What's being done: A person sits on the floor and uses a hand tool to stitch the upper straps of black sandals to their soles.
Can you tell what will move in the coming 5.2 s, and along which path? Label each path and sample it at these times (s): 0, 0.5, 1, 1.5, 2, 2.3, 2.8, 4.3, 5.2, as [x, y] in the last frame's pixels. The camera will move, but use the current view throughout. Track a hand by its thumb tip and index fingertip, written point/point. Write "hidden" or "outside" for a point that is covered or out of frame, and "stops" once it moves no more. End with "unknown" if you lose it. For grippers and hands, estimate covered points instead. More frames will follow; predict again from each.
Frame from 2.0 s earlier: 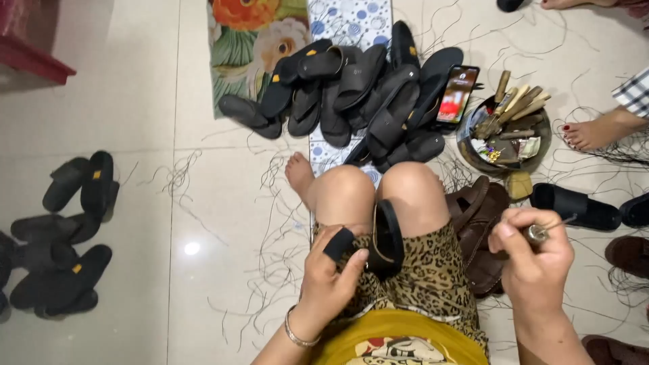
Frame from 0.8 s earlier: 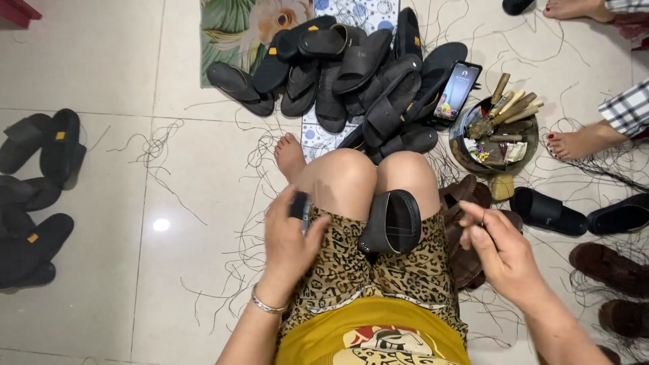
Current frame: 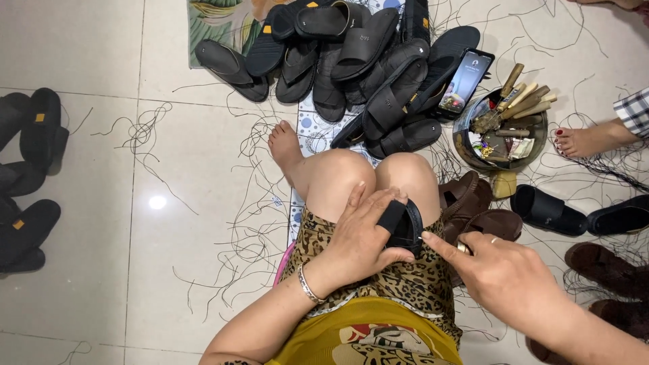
black slide sandal: [406, 228] [401, 224] [397, 229] [397, 232] [390, 234] [390, 234] [390, 234] [390, 234] [398, 218]
wooden-handled stitching awl: [458, 246] [427, 236] [415, 245] [505, 262] [483, 261] [462, 292] [623, 220] hidden [408, 234]
dark stitching thread: hidden hidden [391, 240] [398, 241] [449, 243] [424, 282] [324, 224] [326, 224] [363, 232]
left hand: [414, 261]/[402, 199] [412, 262]/[403, 210] [389, 240]/[393, 226] [382, 231]/[386, 197] [369, 231]/[376, 220] [374, 258]/[377, 241] [267, 198]/[265, 199] [219, 183]/[217, 196] [412, 250]/[395, 194]
right hand: [466, 264]/[430, 237] [433, 250]/[423, 238] [421, 256]/[419, 235] [480, 276]/[474, 233] [451, 255]/[445, 240] [436, 286]/[416, 275] [616, 198]/[595, 207] [461, 260]/[441, 222] [416, 240]/[422, 230]

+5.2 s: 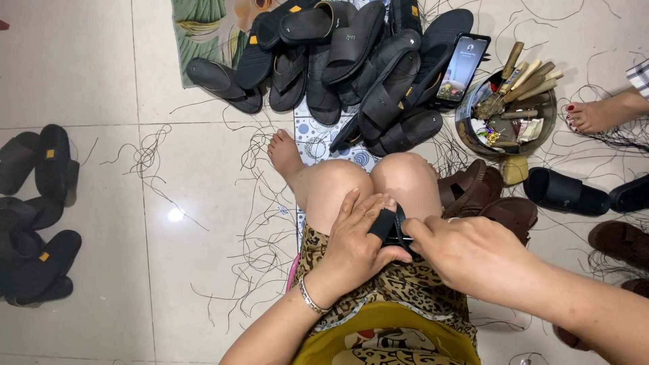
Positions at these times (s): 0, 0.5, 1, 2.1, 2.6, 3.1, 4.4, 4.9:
black slide sandal: [396, 229] [396, 241] [401, 242] [386, 243] [386, 243] [389, 224] [393, 232] [410, 231]
wooden-handled stitching awl: [410, 241] [415, 250] [502, 258] hidden hidden [459, 260] [416, 239] [460, 217]
dark stitching thread: [364, 242] [398, 253] [425, 239] [391, 248] [343, 232] [324, 253] [319, 225] hidden
left hand: [413, 261]/[391, 203] [391, 253]/[399, 251] [394, 244]/[393, 206] [354, 261]/[351, 261] [258, 202]/[282, 204] [404, 261]/[406, 236] [404, 249]/[391, 219] [402, 244]/[411, 243]
right hand: [419, 247]/[424, 236] [424, 255]/[427, 245] [480, 274]/[462, 236] [558, 165]/[548, 173] [435, 263]/[422, 265] [429, 264]/[417, 254] [426, 250]/[425, 236] [464, 219]/[459, 202]

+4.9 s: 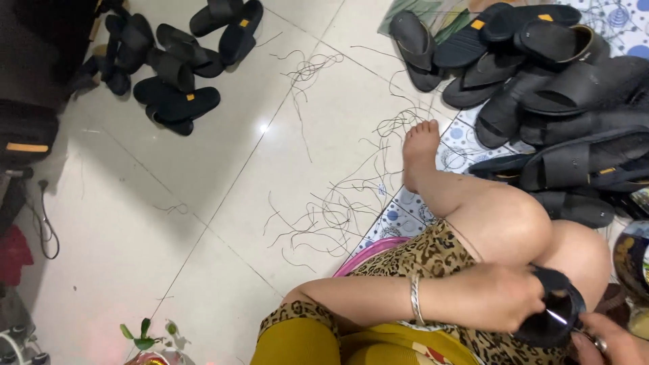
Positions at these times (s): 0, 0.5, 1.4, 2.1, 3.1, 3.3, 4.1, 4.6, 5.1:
black slide sandal: [551, 307] [527, 304] [538, 300] [536, 310] [526, 308] [526, 308] [526, 308] [523, 300] [535, 283]
wooden-handled stitching awl: [568, 324] [577, 333] [603, 359] [551, 323] hidden hidden outside hidden hidden
dark stitching thread: hidden hidden hidden [547, 306] [547, 330] [538, 313] [490, 268] [573, 330] [542, 255]
left hand: [526, 310]/[533, 316] [562, 203]/[560, 200] [505, 318]/[496, 326] [535, 310]/[543, 309] [529, 284]/[538, 276] [511, 278]/[511, 252] [459, 247]/[464, 239] [537, 304]/[500, 292] [542, 322]/[539, 301]

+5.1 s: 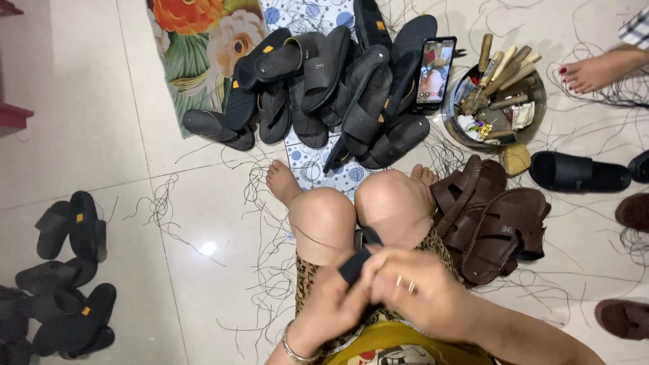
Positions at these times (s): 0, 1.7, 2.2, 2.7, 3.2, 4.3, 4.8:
black slide sandal: [367, 241] [347, 255] [347, 255] hidden hidden hidden hidden
right hand: [377, 283]/[377, 293] [455, 123]/[467, 115] [411, 117]/[450, 101] [411, 117]/[447, 103] [412, 117]/[446, 103] [417, 120]/[442, 107] [448, 110]/[443, 113]

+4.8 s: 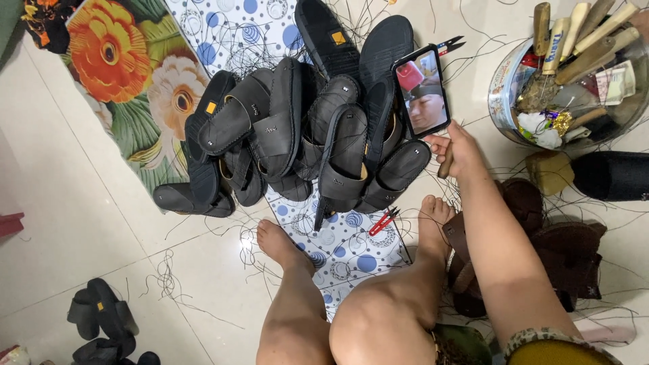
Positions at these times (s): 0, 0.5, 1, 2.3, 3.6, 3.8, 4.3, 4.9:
wooden-handled stitching awl: [446, 162] [441, 169] [438, 167] [440, 177] [424, 176] [424, 176] [430, 192] [452, 288]
black smartphone: [422, 90] [424, 91] [425, 90] [475, 97] [473, 97] [476, 98] [472, 102] [472, 102]
left hand: [267, 225]/[266, 223] [266, 224]/[266, 223] [267, 222]/[271, 224] [269, 223]/[272, 226] [267, 225]/[269, 227] [270, 220]/[274, 223] [266, 221]/[271, 223] outside
right hand: [453, 119]/[447, 121] [440, 127]/[441, 126] [434, 131]/[440, 117] [459, 140]/[475, 135] [440, 138]/[441, 142] [438, 137]/[440, 141] [440, 154]/[436, 156] [440, 244]/[436, 232]

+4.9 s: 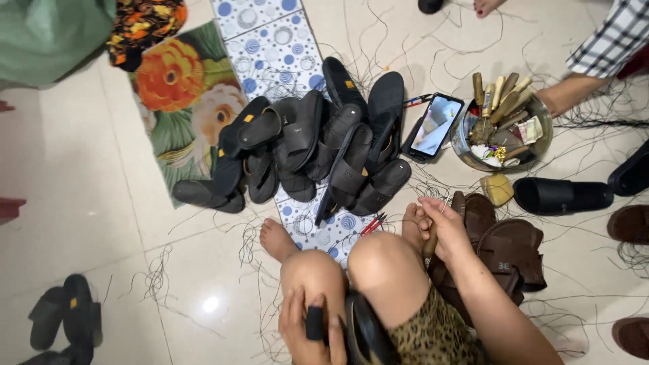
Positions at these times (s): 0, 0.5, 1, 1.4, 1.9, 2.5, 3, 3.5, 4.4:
black slide sandal: [367, 331] [367, 331] [378, 331] [380, 327] [371, 343] [385, 329] [381, 326] [372, 333] [377, 331]
wooden-handled stitching awl: [431, 241] [433, 310] hidden hidden hidden [448, 333] [404, 328] [406, 327] [506, 330]
left hand: [335, 315]/[320, 293] outside/[350, 354] outside [270, 348]/[266, 349] outside/[329, 324] [411, 358]/[383, 309] [405, 355]/[378, 310] outside [386, 353]/[380, 319]
right hand: [424, 203]/[421, 199] [400, 307]/[393, 289] [401, 321]/[390, 292] [400, 334]/[398, 307] [464, 348]/[431, 316] [480, 350]/[421, 324] [416, 335]/[420, 327] [442, 331]/[424, 330] [533, 364]/[456, 321]

